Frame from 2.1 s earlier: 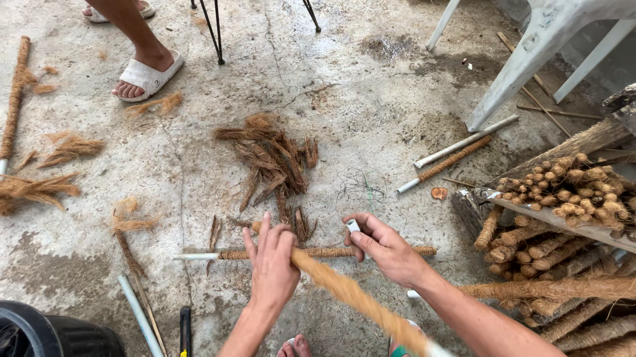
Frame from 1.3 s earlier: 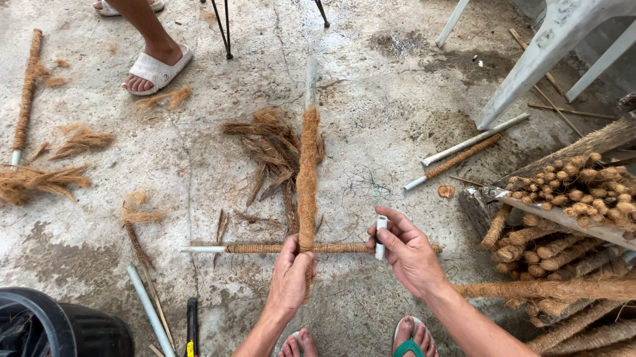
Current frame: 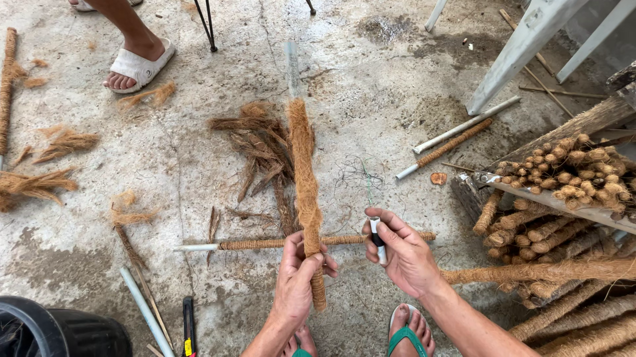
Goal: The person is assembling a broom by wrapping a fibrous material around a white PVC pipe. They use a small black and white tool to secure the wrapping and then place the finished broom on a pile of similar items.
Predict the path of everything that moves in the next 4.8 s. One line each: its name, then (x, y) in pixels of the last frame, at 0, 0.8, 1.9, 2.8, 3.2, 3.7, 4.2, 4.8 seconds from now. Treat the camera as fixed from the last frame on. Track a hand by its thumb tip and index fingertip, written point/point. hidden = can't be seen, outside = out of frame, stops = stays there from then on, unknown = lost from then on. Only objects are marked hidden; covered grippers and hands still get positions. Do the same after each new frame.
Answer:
coir-wrapped white PVC pipe: (305, 180) (291, 194) (305, 198) (304, 196) (321, 195) (322, 205) (330, 201) (324, 198)
small white tube spool with black thread: (379, 240) (379, 244) (370, 254) (361, 255) (357, 255) (367, 252) (373, 247) (374, 255)
left hand: (315, 255)/(314, 236) (330, 257)/(316, 242) (336, 260)/(320, 239) (331, 262)/(320, 232) (341, 263)/(329, 235) (326, 265)/(334, 240) (331, 270)/(325, 236) (337, 266)/(322, 233)
right hand: (383, 227)/(369, 214) (372, 240)/(360, 219) (363, 248)/(354, 229) (365, 246)/(350, 234) (363, 247)/(350, 230) (356, 257)/(349, 238) (364, 247)/(356, 220) (367, 244)/(357, 228)

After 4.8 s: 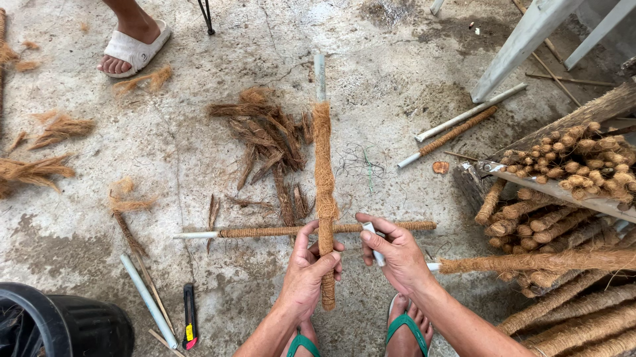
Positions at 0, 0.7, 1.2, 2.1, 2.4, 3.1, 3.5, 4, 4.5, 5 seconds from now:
coir-wrapped white PVC pipe: (324, 185) (332, 184) (336, 185) (245, 232) (267, 226) (275, 206) (230, 224) (231, 224) (238, 218) (272, 231)
small white tube spool with black thread: (374, 244) (362, 245) (363, 244) (356, 254) (337, 278) (380, 226) (371, 238) (365, 254) (358, 255) (336, 280)
left hand: (336, 254)/(321, 221) (337, 260)/(332, 222) (338, 250)/(342, 232) (327, 242)/(315, 232) (319, 237)/(314, 229) (338, 255)/(330, 243) (317, 239)/(307, 228) (318, 238)/(309, 228) (328, 242)/(318, 231) (317, 236)/(315, 232)
right hand: (367, 233)/(357, 216) (362, 240)/(354, 220) (354, 247)/(347, 230) (346, 266)/(342, 243) (336, 287)/(332, 270) (381, 229)/(371, 216) (370, 245)/(357, 231) (370, 244)/(358, 234) (360, 253)/(350, 234) (338, 287)/(334, 271)

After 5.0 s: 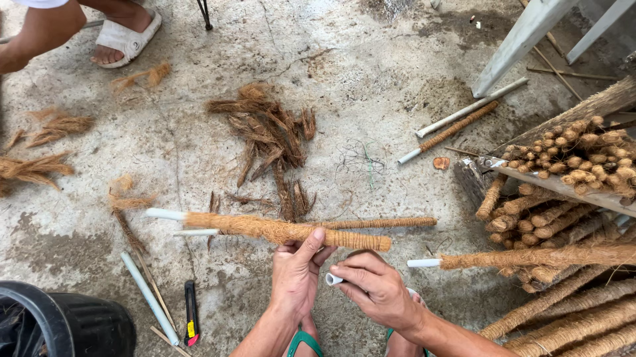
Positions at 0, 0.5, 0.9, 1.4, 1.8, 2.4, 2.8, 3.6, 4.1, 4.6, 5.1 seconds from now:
coir-wrapped white PVC pipe: (270, 230) (287, 223) (278, 207) (241, 224) (290, 231) (299, 206) (269, 201) (253, 228) (293, 200) (273, 203) (243, 217)
small white tube spool with black thread: (336, 280) (366, 227) (373, 245) (351, 264) (350, 279) (387, 229) (384, 227) (355, 282) (380, 248) (391, 238) (388, 241)
left hand: (316, 235)/(314, 231) (332, 251)/(330, 239) (337, 252)/(328, 245) (319, 236)/(316, 234) (305, 233)/(308, 233) (338, 260)/(333, 247) (328, 247)/(320, 237) (294, 230)/(294, 227) (313, 244)/(313, 225) (315, 242)/(310, 227) (319, 247)/(310, 229)
right hand: (338, 286)/(333, 270) (369, 235)/(361, 222) (381, 234)/(363, 228) (356, 273)/(341, 260) (341, 292)/(331, 276) (385, 229)/(369, 217) (389, 230)/(376, 212) (358, 272)/(337, 267) (384, 231)/(364, 230) (390, 228)/(373, 220) (397, 226)/(376, 219)

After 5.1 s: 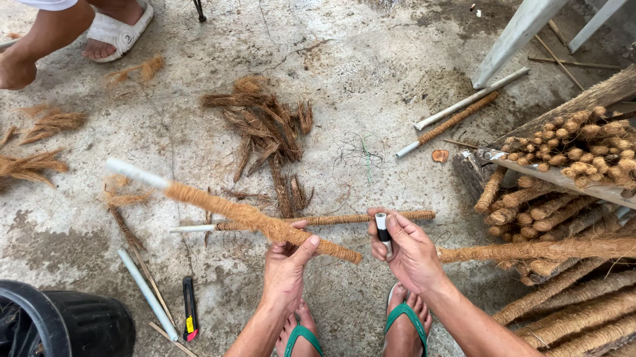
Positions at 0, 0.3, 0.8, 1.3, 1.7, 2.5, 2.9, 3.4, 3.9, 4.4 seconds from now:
coir-wrapped white PVC pipe: (238, 212) (247, 232) (282, 233) (241, 231) (254, 212) (258, 216) (213, 233) (209, 199) (208, 230) (180, 250)
small white tube spool with black thread: (384, 235) (386, 244) (379, 258) (370, 278) (394, 232) (398, 237) (388, 258) (428, 215) (416, 230) (474, 216)
left hand: (315, 242)/(306, 224) (296, 231)/(293, 225) (300, 236)/(305, 231) (305, 235)/(298, 227) (307, 239)/(301, 226) (292, 237)/(289, 227) (268, 228)/(266, 226) (279, 232)/(272, 227) (232, 225)/(232, 225) (221, 229)/(222, 231)
right hand: (393, 220)/(372, 213) (374, 248)/(369, 248) (353, 263)/(352, 267) (350, 285)/(363, 295) (377, 227)/(389, 247) (384, 219)/(394, 235) (369, 265)/(390, 278) (407, 209)/(414, 229) (398, 230)/(411, 247) (453, 212)/(462, 233)

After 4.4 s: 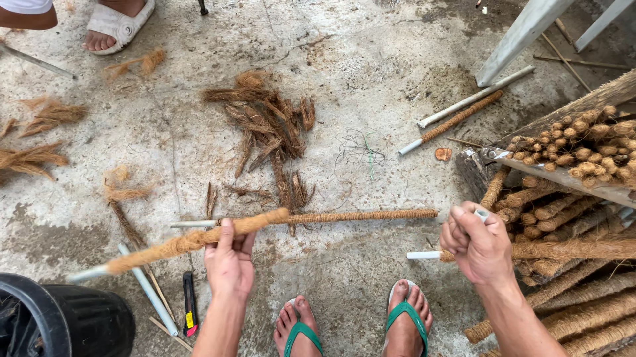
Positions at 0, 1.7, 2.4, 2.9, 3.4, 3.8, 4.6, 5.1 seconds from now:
coir-wrapped white PVC pipe: (184, 244) (144, 250) (110, 261) (128, 232) (307, 261) (429, 232) (408, 194) (589, 307)
small white tube spool with black thread: (480, 216) hidden hidden hidden hidden (347, 320) (334, 303) (359, 235)
left hand: (225, 224)/(226, 226) (178, 237)/(177, 240) (170, 249)/(168, 255) (195, 259)/(187, 268) (256, 298)/(254, 270) (337, 264)/(335, 252) (347, 241)/(341, 211) (301, 256)/(327, 264)
right hand: (459, 212)/(467, 234) (627, 241)/(609, 244) (403, 285)/(418, 287) (407, 286)/(420, 288) (394, 283)/(404, 284) (355, 287)/(361, 286) (317, 312)/(337, 317) (333, 237)/(327, 254)

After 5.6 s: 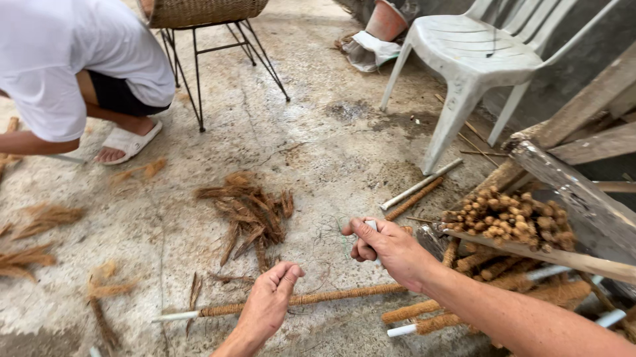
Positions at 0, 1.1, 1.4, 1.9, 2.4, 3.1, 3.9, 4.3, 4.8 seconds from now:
small white tube spool with black thread: (371, 228) (357, 258) (351, 264) (325, 239) (334, 264) (347, 272) (337, 279) (347, 298) (331, 271)
left hand: (297, 268)/(304, 279) (356, 275)/(346, 264) (352, 277)/(344, 260) (320, 252)/(317, 238) (328, 278)/(329, 271) (336, 288)/(338, 283) (328, 286)/(330, 282) (336, 300)/(336, 298) (324, 284)/(324, 273)
right hand: (357, 220)/(347, 236) (363, 224)/(337, 242) (354, 232)/(324, 246) (352, 266)/(351, 280) (357, 284)/(353, 281) (353, 285)/(350, 289) (347, 291)/(347, 299) (353, 275)/(350, 280) (344, 302)/(350, 305)

